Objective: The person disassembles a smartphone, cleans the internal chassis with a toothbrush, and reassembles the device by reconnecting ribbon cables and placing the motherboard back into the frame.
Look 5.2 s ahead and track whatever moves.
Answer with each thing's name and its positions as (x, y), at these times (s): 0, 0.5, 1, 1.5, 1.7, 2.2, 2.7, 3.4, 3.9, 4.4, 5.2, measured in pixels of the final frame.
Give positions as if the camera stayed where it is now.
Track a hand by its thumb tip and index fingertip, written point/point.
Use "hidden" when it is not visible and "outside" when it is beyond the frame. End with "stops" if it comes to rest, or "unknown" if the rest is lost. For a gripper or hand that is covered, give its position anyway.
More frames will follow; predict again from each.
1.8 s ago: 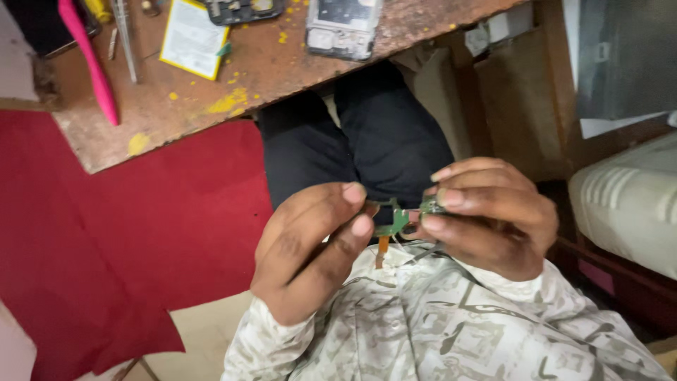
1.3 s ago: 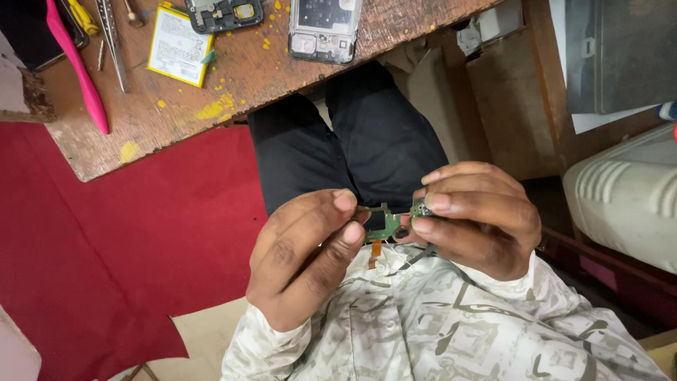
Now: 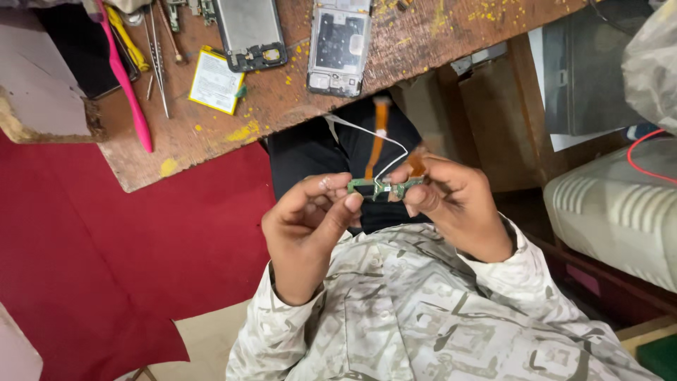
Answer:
small green circuit board with orange ribbon cables: (385, 188) (363, 161) (349, 104) (343, 94) (343, 95) (343, 96) (344, 96) (345, 95) (348, 99) (341, 98) (337, 97)
silver phone chassis: (341, 38) (341, 38) (341, 38) (341, 38) (341, 38) (341, 38) (341, 38) (349, 55) (351, 53) (346, 52) (343, 55)
left hand: (352, 202)/(346, 179) (334, 173)/(326, 154) (323, 115)/(318, 105) (320, 100)/(318, 93) (321, 99)/(317, 93) (323, 100)/(319, 92) (332, 116)/(336, 85) (338, 116)/(340, 87) (326, 120)/(333, 88) (324, 118)/(318, 94) (336, 123)/(325, 96)
right hand: (413, 195)/(395, 185) (382, 167)/(378, 151) (370, 112)/(388, 78) (361, 113)/(371, 77) (360, 113)/(369, 79) (358, 113)/(363, 89) (359, 114)/(360, 94) (356, 114)/(357, 96) (359, 113)/(365, 90) (355, 113)/(362, 95) (357, 118)/(356, 93)

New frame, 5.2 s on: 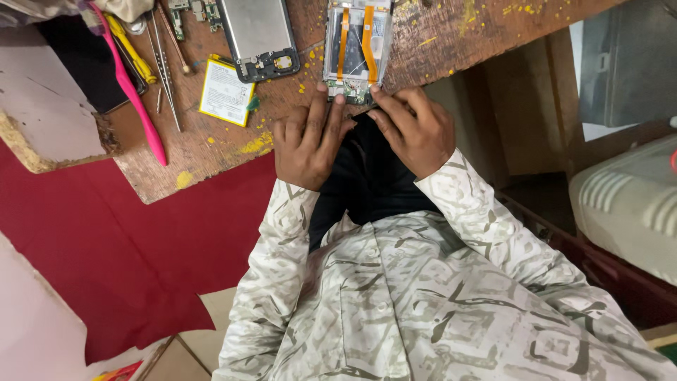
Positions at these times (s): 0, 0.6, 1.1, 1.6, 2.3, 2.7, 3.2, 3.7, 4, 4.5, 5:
small green circuit board with orange ribbon cables: (351, 93) (351, 87) (352, 88) (352, 78) (349, 74) (349, 73) (350, 71) stops
silver phone chassis: (358, 40) (360, 26) (362, 27) (349, 9) (348, 12) (346, 14) (347, 12) stops
left hand: (350, 119)/(338, 93) (350, 116)/(335, 89) (351, 121)/(339, 93) (355, 117)/(340, 86) (356, 118)/(341, 83) (370, 107)/(368, 73) (369, 95)/(361, 65) (368, 92)/(361, 63) (366, 90)/(360, 62) (365, 90)/(357, 63) (361, 94)/(362, 66)
right hand: (372, 115)/(372, 90) (378, 113)/(370, 93) (377, 109)/(372, 92) (379, 97)/(378, 78) (370, 115)/(374, 81) (372, 118)/(381, 79) (378, 116)/(388, 74) (383, 90)/(392, 63) (382, 89)/(390, 62) (381, 82)/(391, 64) (384, 79)/(387, 58)

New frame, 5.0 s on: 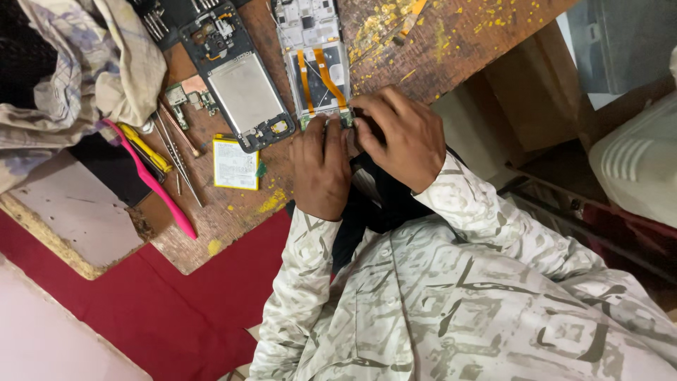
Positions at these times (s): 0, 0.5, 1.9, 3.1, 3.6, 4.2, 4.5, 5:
small green circuit board with orange ribbon cables: (326, 119) (322, 119) (319, 116) (310, 112) stops
silver phone chassis: (314, 61) (312, 62) (318, 59) (306, 50) (306, 50) (306, 50) (306, 50) (304, 58)
left hand: (343, 138)/(336, 115) (335, 148)/(338, 117) (308, 151)/(296, 111) (305, 174)/(302, 153) (328, 237)/(288, 234) (313, 224)/(307, 217) (307, 186)/(297, 172) (234, 33)/(208, 13)
right hand: (358, 123)/(356, 105) (355, 125)/(351, 112) (353, 127)/(329, 109) (387, 166)/(379, 150) (426, 202)/(432, 147) (457, 137)/(446, 116) (380, 95)/(372, 78) (328, 88)/(325, 57)

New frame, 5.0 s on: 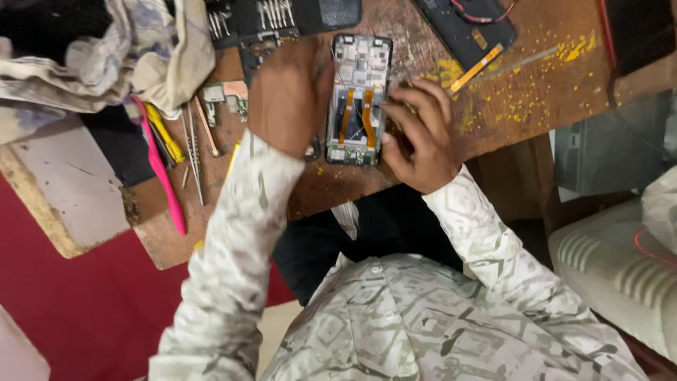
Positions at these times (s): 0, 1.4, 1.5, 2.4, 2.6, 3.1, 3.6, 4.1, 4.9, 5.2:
small green circuit board with orange ribbon cables: (351, 155) (351, 155) (351, 155) (351, 155) (351, 155) (352, 133) (357, 129) stops
silver phone chassis: (357, 99) (354, 89) (355, 88) (357, 83) (355, 83) (356, 77) (359, 77) stops
left hand: (328, 64)/(316, 43) (343, 24)/(336, 27) (347, 22)/(339, 26) (384, 63)/(374, 63) (356, 66)/(334, 63) (366, 147)/(357, 123) (366, 145)/(358, 121) stops
right hand: (385, 130)/(389, 106) (390, 136)/(375, 129) (388, 131)/(378, 119) (382, 123)/(396, 79) (384, 123)/(398, 79) (387, 116)/(396, 73) (391, 111)/(396, 76) (391, 110)/(396, 80) (385, 115)/(412, 63) (389, 112)/(411, 68)

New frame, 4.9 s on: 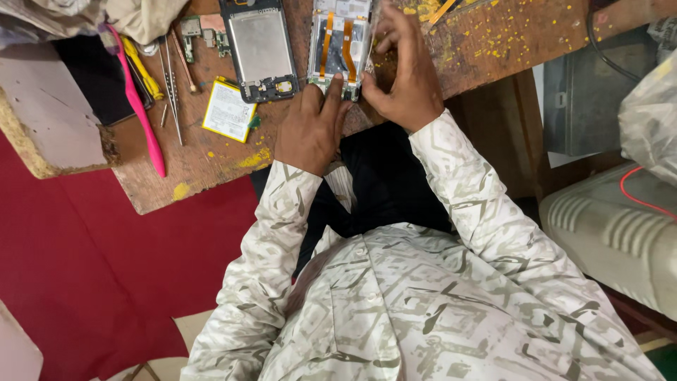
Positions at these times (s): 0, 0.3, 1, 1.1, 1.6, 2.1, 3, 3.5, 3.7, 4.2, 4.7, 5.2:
left hand: (350, 108)/(339, 76) (349, 108)/(340, 76) (350, 107)/(340, 75) (350, 107)/(342, 75) (351, 108)/(340, 75) (351, 107)/(340, 76) (351, 105)/(342, 75) (352, 106)/(341, 74) (352, 106)/(341, 75) (340, 115)/(351, 79) (345, 106)/(355, 71) (346, 105)/(356, 71)
right hand: (365, 74)/(387, 11) (369, 71)/(385, 17) (375, 66)/(385, 20) (375, 66)/(383, 20) (367, 63)/(377, 21) (367, 65)/(375, 24) (365, 61)/(374, 23) (364, 62)/(373, 14) stops

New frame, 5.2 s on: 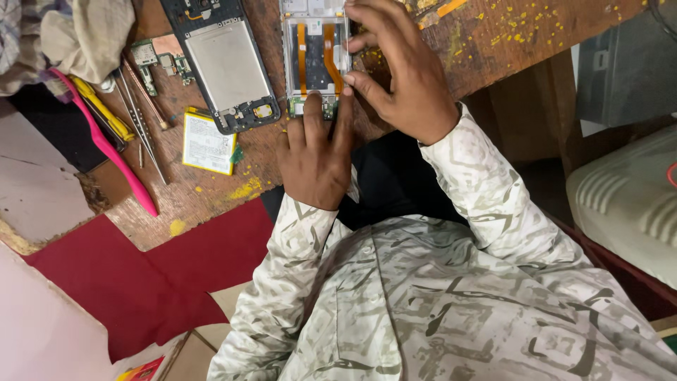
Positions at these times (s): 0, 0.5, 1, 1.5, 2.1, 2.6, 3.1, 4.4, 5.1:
silver phone chassis: (317, 47) (317, 48) (317, 47) (316, 46) (318, 40) (319, 37) (319, 29) stops
right hand: (350, 76)/(356, 17) (350, 72)/(356, 15) (352, 71)/(356, 15) (365, 75)/(352, 54) (367, 103)/(351, 81) (371, 101)/(353, 75) (367, 98)/(352, 68) (365, 65)/(355, 34) (356, 67)/(346, 29)

